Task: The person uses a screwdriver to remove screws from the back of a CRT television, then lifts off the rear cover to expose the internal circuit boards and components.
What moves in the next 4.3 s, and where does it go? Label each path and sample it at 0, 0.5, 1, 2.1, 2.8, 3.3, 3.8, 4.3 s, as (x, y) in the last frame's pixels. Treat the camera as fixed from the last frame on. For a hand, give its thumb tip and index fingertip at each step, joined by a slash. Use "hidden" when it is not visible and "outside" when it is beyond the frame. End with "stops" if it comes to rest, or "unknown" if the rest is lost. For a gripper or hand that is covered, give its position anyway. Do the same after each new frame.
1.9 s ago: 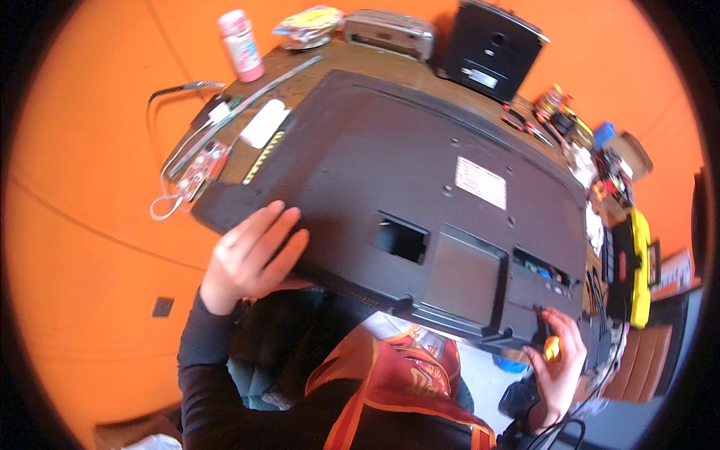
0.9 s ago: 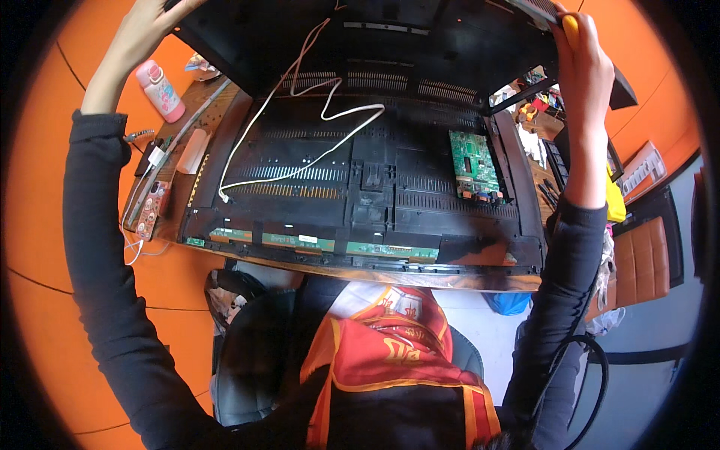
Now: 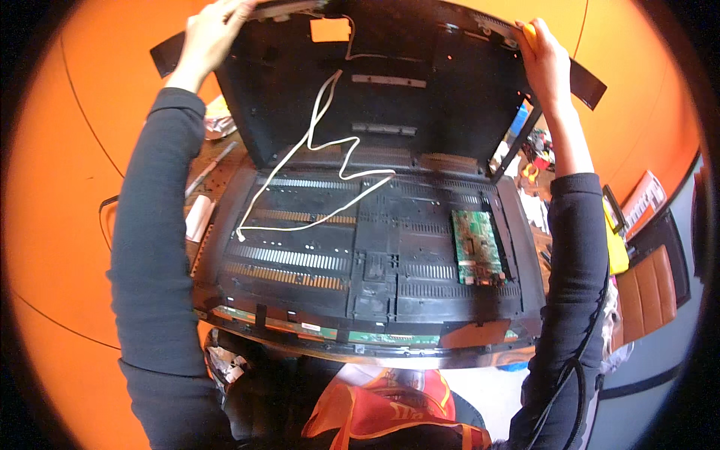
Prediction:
left hand: (244, 6)/(247, 1) (253, 3)/(248, 3) (254, 3)/(248, 4) (253, 4)/(248, 3) (254, 3)/(249, 2) (252, 4)/outside (249, 3)/outside (247, 23)/(248, 1)
right hand: (513, 28)/(525, 26) (501, 39)/(521, 29) (501, 40)/(519, 27) (506, 42)/(521, 32) (507, 40)/(523, 34) (507, 40)/(523, 33) (507, 40)/(521, 30) (512, 43)/(517, 21)

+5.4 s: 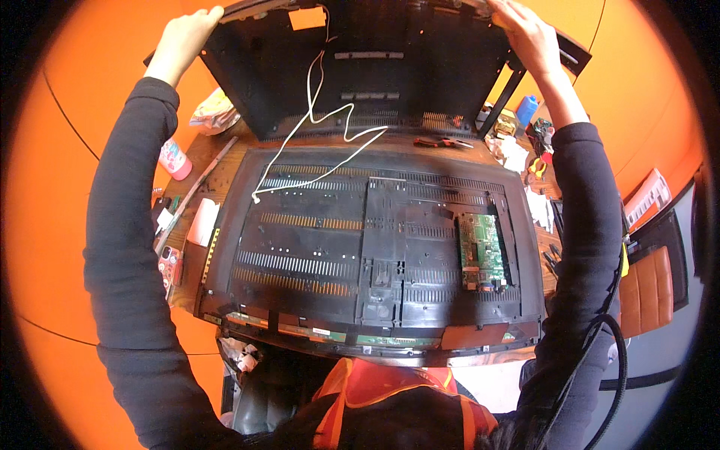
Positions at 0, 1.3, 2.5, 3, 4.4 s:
black plastic TV rear cover: (366, 65) (364, 84) stops
yellow-handled screwdriver: hidden (460, 27) (552, 360) (615, 428) (510, 259)
left hand: (200, 31)/(208, 14) (258, 21)/(261, 7) (300, 339)/(312, 326) (300, 408)/(300, 399) (343, 324)/(337, 291)
right hand: (494, 14)/outside (454, 25)/(452, 11) (594, 409)/(607, 384) unknown

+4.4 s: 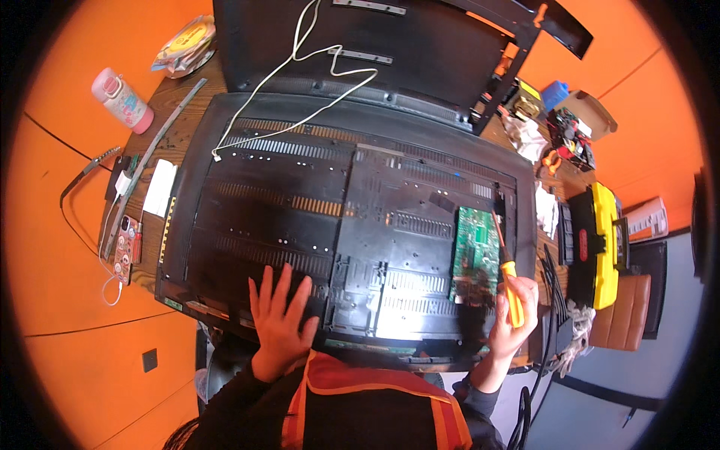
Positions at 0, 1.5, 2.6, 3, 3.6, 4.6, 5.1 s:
yellow-handled screwdriver: (510, 276) (464, 268) (458, 291) (460, 296) (464, 307) (486, 402) (474, 411)
left hand: (312, 316)/(307, 282) (325, 310)/(312, 272) (306, 308)/(303, 277) (297, 308)/(295, 275) (296, 308)/(293, 276) (295, 298)/(291, 267) unknown
right hand: (497, 295)/(508, 279) (460, 281)/(468, 269) (455, 306)/(468, 291) (459, 314)/(469, 297) (467, 329)/(473, 310) (482, 435)/(516, 424) (470, 441)/(519, 428)

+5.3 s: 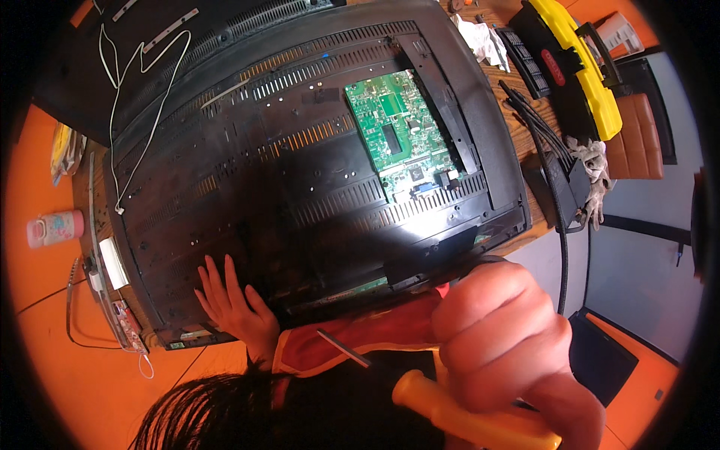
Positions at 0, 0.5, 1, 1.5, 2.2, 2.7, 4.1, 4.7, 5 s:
yellow-handled screwdriver: (416, 391) (399, 312) (494, 43) (472, 42) (422, 48) (361, 43) (389, 30) (360, 45) (360, 42)
small dark screw: hidden hidden hidden hidden (362, 89) (362, 89) (362, 89) (348, 88) (349, 88)
right hand: (427, 435)/(493, 435) (406, 355)/(483, 320) (528, 43)/(551, 19) (499, 25)/outside (451, 31)/outside (375, 4)/outside outside (381, 2)/outside outside

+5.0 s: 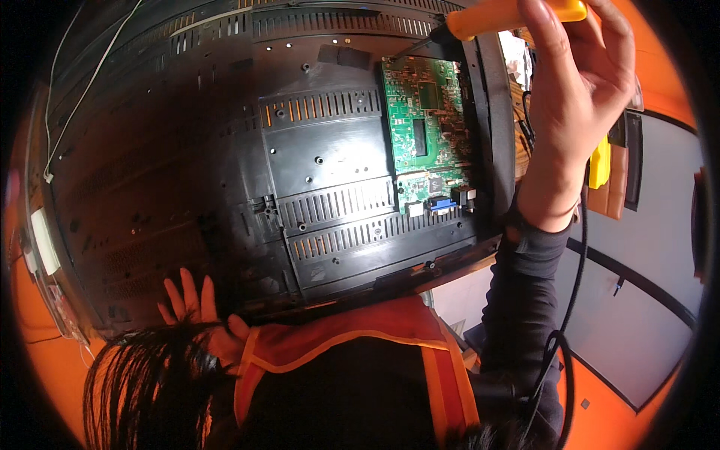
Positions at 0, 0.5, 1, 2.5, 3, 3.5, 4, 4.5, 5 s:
yellow-handled screwdriver: (464, 24) (450, 16) (465, 21) (464, 22) (465, 13) (511, 13) (494, 34) (481, 33) (460, 21)
right hand: (533, 3)/outside outside outside outside unknown

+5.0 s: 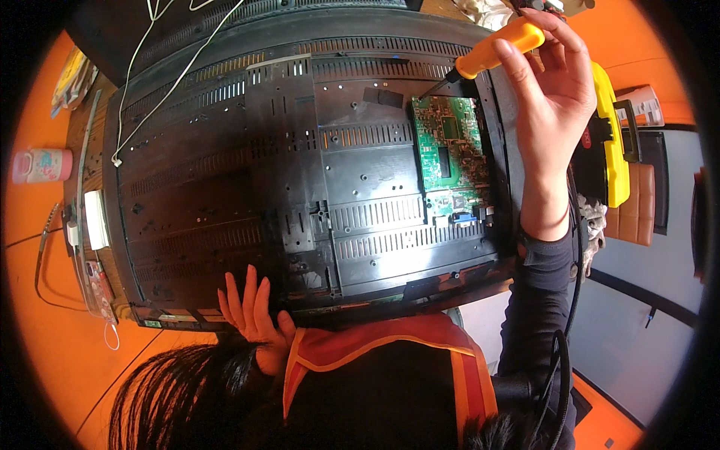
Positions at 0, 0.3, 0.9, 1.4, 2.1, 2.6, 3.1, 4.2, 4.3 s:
yellow-handled screwdriver: (469, 65) (474, 66) (475, 64) (485, 57) (467, 193) (516, 202) (510, 199) (496, 207) (495, 206)
small dark screw: (419, 99) (419, 99) (422, 99) (423, 96) (357, 299) (323, 308) (300, 313) hidden hidden
left hand: (278, 308)/(261, 277) (276, 310)/(262, 275) (280, 308)/(263, 276) (278, 310)/(262, 275) (336, 292)/(372, 255) (265, 267)/(313, 275) (256, 266)/(304, 280) (267, 262)/(318, 266) (267, 263)/(318, 266)
right hand: (502, 41)/(535, 9) (509, 42)/(541, 13) (502, 33)/outside (528, 46)/(558, 16) (546, 149)/(545, 71) (565, 202)/(611, 184) (549, 202)/(597, 183) (549, 224)/(578, 184) (550, 224)/(579, 178)

